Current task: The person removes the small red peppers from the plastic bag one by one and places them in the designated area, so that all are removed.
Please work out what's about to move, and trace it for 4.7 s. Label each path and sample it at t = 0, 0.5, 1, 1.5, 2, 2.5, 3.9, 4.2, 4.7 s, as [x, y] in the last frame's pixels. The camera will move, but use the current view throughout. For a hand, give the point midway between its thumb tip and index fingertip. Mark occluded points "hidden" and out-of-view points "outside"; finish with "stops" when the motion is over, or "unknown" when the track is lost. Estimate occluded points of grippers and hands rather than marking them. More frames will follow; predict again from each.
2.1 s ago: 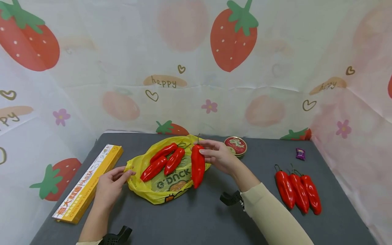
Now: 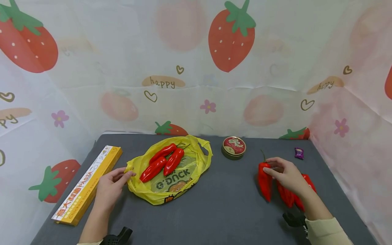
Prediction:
red pepper: [265, 181] [272, 186] [275, 188] stops
right hand: [257, 162] [261, 167] [262, 169] [260, 169] [251, 160] [230, 155] [179, 143] [177, 145] [175, 153]

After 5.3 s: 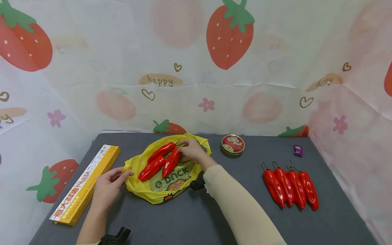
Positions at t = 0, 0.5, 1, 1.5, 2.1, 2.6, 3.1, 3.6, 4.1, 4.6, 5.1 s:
red pepper: [171, 162] [171, 159] [182, 156] [195, 154] [214, 161] [233, 168] [248, 176] [260, 185] [261, 187] stops
right hand: [176, 146] [173, 143] [178, 137] [189, 137] [210, 142] [227, 149] [241, 156] [249, 165] [251, 167] stops

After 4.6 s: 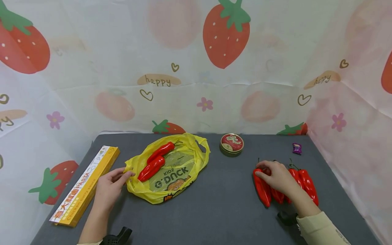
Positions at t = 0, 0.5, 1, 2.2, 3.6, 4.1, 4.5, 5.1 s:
red pepper: [152, 168] [152, 168] [152, 168] [152, 168] [155, 170] [157, 162] [162, 153] [181, 153]
right hand: [249, 167] [249, 168] [247, 164] [187, 139] [162, 161] [165, 158] [171, 150] [192, 148]

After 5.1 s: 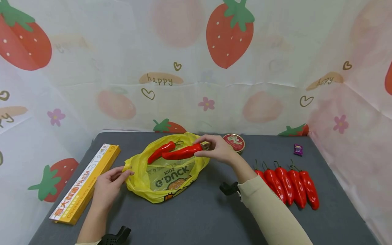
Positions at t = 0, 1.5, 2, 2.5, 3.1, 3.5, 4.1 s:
red pepper: [183, 152] [244, 180] [249, 185] [247, 188] [250, 186] [251, 188] [253, 190]
right hand: [193, 148] [239, 161] [241, 164] [237, 167] [239, 165] [238, 169] [239, 173]

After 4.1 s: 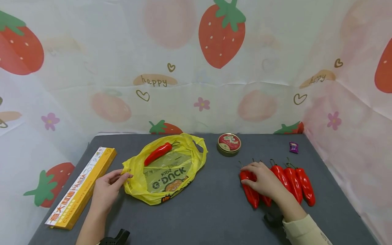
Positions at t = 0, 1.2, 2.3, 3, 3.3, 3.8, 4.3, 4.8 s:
red pepper: [158, 153] [158, 153] [158, 153] [160, 158] [159, 161] [159, 159] [159, 166] [170, 164]
right hand: [236, 172] [207, 151] [170, 144] [168, 150] [169, 153] [166, 157] [165, 160] [176, 156]

